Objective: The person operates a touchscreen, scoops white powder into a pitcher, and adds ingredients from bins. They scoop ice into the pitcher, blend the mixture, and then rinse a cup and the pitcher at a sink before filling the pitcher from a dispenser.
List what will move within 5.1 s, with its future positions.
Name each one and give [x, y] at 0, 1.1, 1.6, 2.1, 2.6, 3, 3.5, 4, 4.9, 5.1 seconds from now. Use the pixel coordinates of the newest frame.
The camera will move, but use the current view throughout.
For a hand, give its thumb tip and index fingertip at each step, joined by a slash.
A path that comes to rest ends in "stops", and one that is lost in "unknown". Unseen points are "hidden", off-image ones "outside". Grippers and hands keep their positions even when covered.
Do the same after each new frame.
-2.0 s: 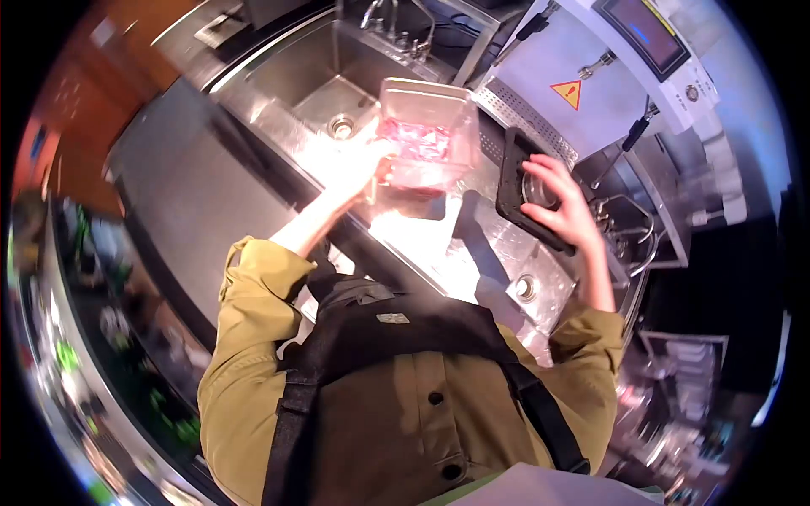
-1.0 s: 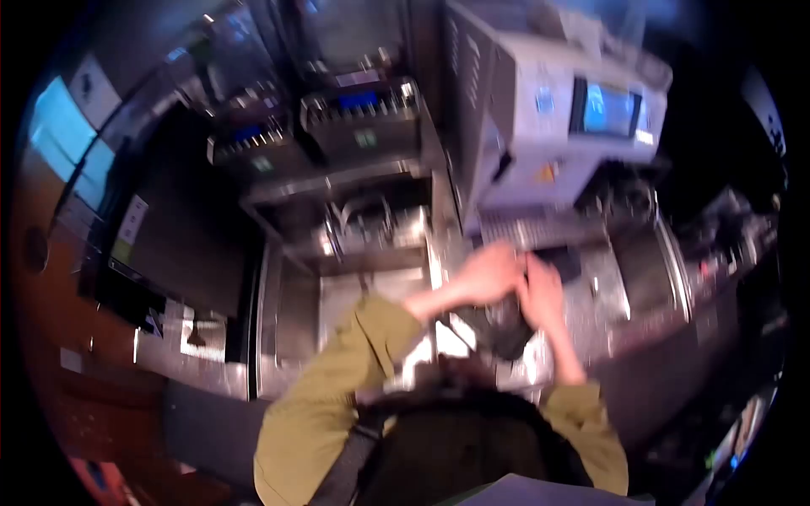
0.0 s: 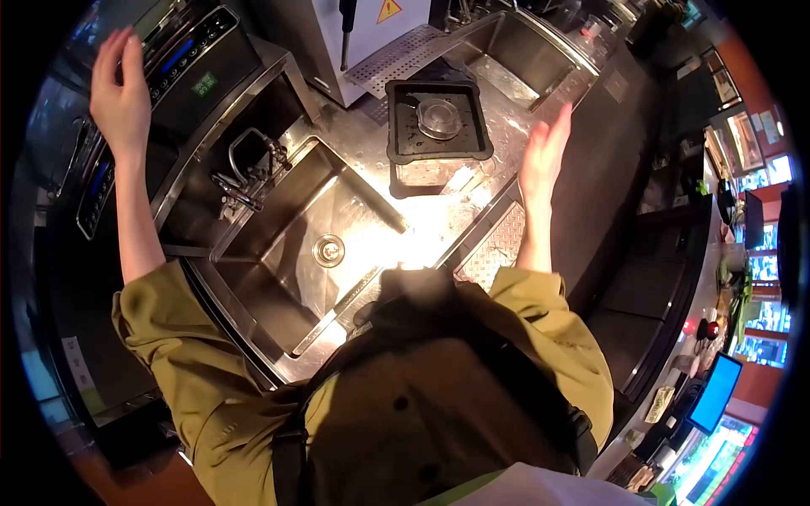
clear blender jar: [433, 149] hidden hidden [55, 144] [55, 144] [55, 144] hidden hidden hidden hidden

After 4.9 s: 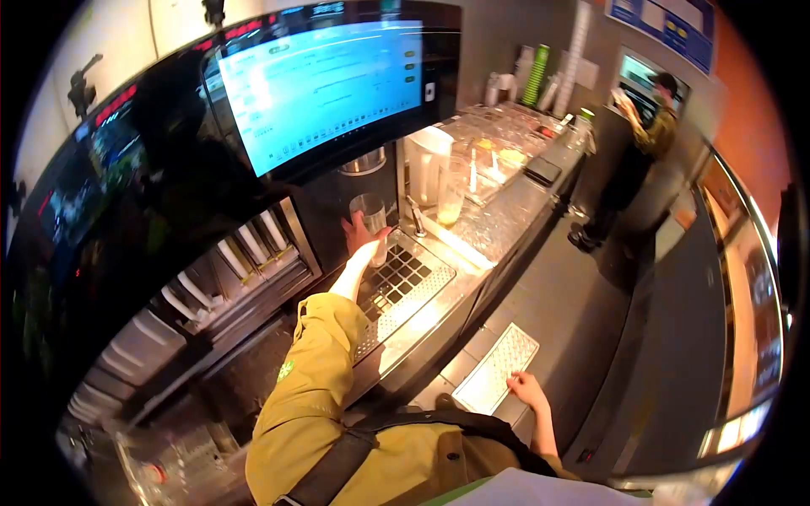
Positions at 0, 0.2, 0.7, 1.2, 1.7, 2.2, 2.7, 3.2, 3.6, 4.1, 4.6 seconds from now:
clear shaker cup: [370, 225] [368, 230] [278, 351] [169, 463] [154, 445] [160, 445] stops
metal ice scoop: hidden hidden hidden [244, 427] [264, 379] [245, 394] [148, 400] [218, 376] [291, 403] [195, 386] [141, 404]
left hand: [388, 230]/[360, 213] [391, 228]/[359, 222] [270, 357]/[248, 372] [162, 458]/[153, 474] [144, 437]/[120, 443] [144, 439]/[122, 426] [123, 432]/[121, 428] [120, 433]/[118, 431] [148, 439]/[120, 432] [149, 443]/[114, 433] [147, 444]/[112, 431]
right hand: [505, 381]/[509, 375] [508, 350]/[510, 347] [366, 325]/[358, 321] [253, 424]/[242, 410] [267, 378]/[275, 371] [252, 384]/[260, 385] [146, 380]/[157, 379] [217, 359]/[222, 353] [291, 390]/[296, 386] [197, 365]/[203, 362] [139, 380]/[146, 375]

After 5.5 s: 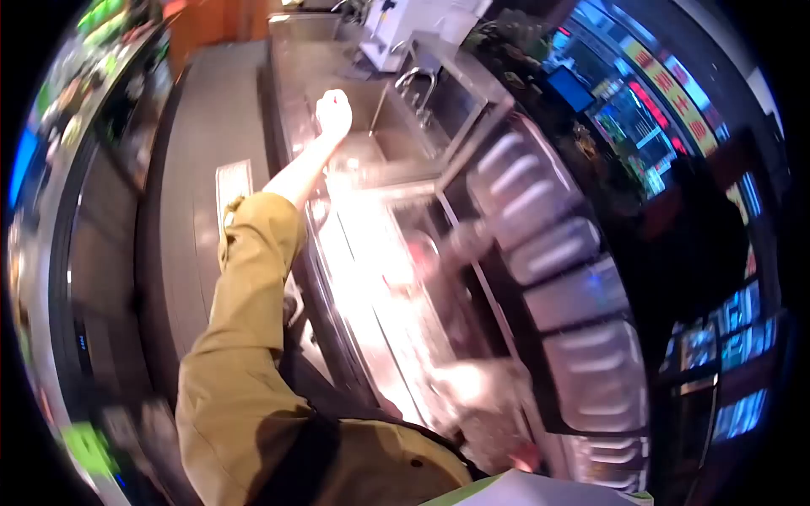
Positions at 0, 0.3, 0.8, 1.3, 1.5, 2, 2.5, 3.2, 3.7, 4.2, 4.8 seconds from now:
white plastic pitcher: hidden [444, 6] [459, 17] [415, 8] [401, 59] [343, 419] outside outside outside outside outside
left hand: [347, 95]/[346, 97] [424, 42]/[422, 39] [460, 25]/[461, 7] [437, 21]/[432, 6] [425, 95]/[427, 78] [336, 409]/[345, 416] outside outside outside [295, 486]/[299, 471] [179, 407]/[190, 403]
right hand: [517, 382]/[522, 378] [538, 299]/[548, 309] [532, 215]/[542, 238] [369, 370]/[372, 388] [298, 459]/[295, 468] outside unknown

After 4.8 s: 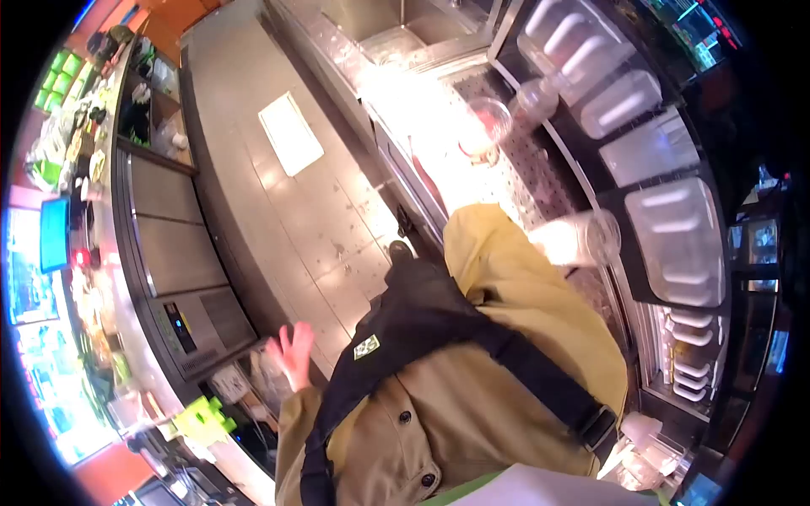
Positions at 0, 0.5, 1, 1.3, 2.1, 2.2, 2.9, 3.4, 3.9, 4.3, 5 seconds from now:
clear shaker cup: [576, 240] [576, 240] [570, 251] [575, 243] [553, 266] [575, 288] [501, 438] [514, 498] outside outside outside
shaker strainer lid: hidden hidden [625, 241] [630, 241] [525, 358] [524, 418] outside outside outside outside outside
small clear shaker cap: hidden hidden hidden hidden hidden [494, 447] outside outside outside outside outside
left hand: [291, 336]/[300, 329] [314, 211]/[312, 209] [599, 250]/[624, 194] [606, 268]/[631, 215] [575, 217]/[583, 227] [615, 279]/[635, 300] [507, 443]/[553, 421] outside outside outside outside
right hand: [422, 149]/[432, 137] [439, 148]/[457, 129] [610, 228]/[639, 230] [629, 222]/[648, 238] [515, 414]/[583, 381] [472, 448]/[539, 450] outside outside outside outside outside

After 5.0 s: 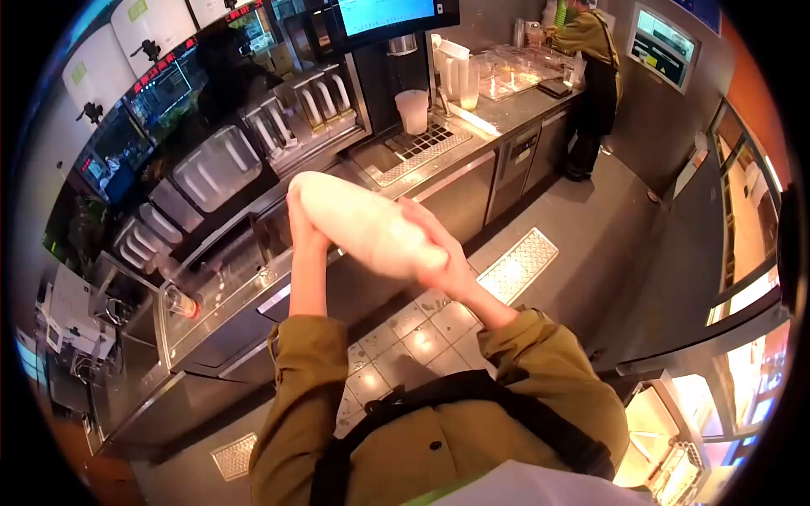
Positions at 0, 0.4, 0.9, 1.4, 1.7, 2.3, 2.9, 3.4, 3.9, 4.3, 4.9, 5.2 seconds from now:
clear shaker cup: [344, 218] [270, 270] [199, 316] [157, 351] [147, 370] [132, 320] [138, 327] [166, 328] [155, 333] [150, 322] [143, 321] [142, 320]
shaker strainer lid: [405, 250] [347, 331] [265, 359] [189, 356] [177, 375] [160, 313] [163, 316] [161, 311] [148, 311] [148, 304] [154, 300] [154, 299]
small clear shaker cap: [434, 262] [389, 360] [299, 381] [203, 362] [189, 377] [169, 305] [173, 311] [141, 297] [218, 277] hidden hidden hidden
left hand: [296, 190]/[318, 178] [232, 227]/[252, 208] [168, 279]/[186, 259] [148, 340]/[141, 331] [134, 362]/[137, 352] [121, 313]/[123, 309] [135, 347]/[141, 339] [169, 335]/[158, 324] [156, 344]/[145, 333] [156, 319]/[145, 300] stops
right hand: [435, 391]/[416, 342] [363, 342]/[338, 281] [273, 387]/[231, 338] [189, 380]/[163, 347] [170, 380]/[147, 358] [159, 310]/[141, 299] [150, 304]/[135, 298] [137, 305]/[145, 298] [217, 288]/[212, 272] [151, 275]/[153, 276] [164, 274]/[166, 279] [164, 273]/[169, 276]

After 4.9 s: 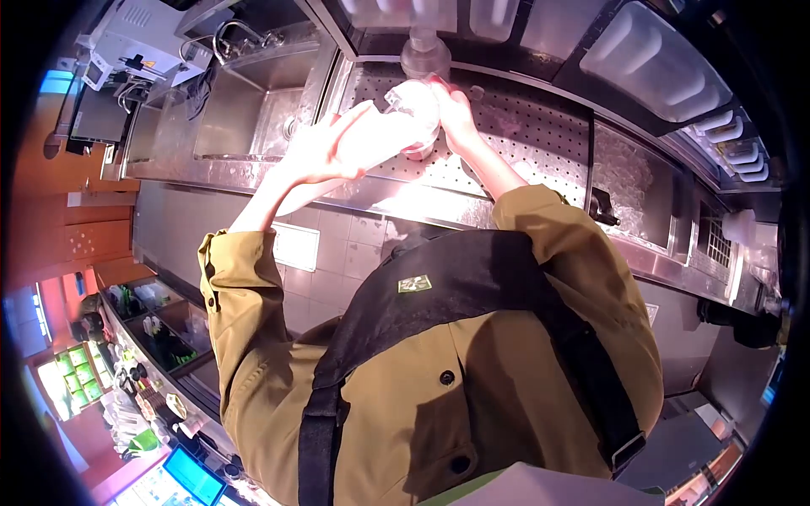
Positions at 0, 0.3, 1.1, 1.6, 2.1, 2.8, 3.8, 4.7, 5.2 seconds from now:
clear shaker cup: [327, 162] [327, 161] [315, 150] [314, 149] [316, 190] [271, 391] [224, 444] [152, 170] [240, 86]
shaker strainer lid: [386, 134] [386, 132] [388, 130] [389, 124] [281, 148] [252, 383] [222, 446] [243, 90] [286, 36]
clear cup with red syrup: [415, 111] [414, 111] [417, 109] [421, 104] [406, 133] [283, 217] [226, 437] hidden hidden
left hand: [359, 174]/[364, 105] [359, 173]/[366, 102] [354, 167]/[374, 95] [366, 159]/[385, 85] [345, 195]/[261, 174] [287, 390]/[252, 397] [219, 434]/[234, 459] [159, 177]/[140, 168] [242, 98]/[234, 74]
right hand: [434, 84]/[423, 91] [432, 82]/[429, 85] [439, 78]/[434, 76] [447, 78]/[439, 74] [397, 143]/[371, 82] [268, 283]/[219, 259] [216, 450]/[211, 461] [230, 91]/[241, 75] [282, 48]/[280, 40]

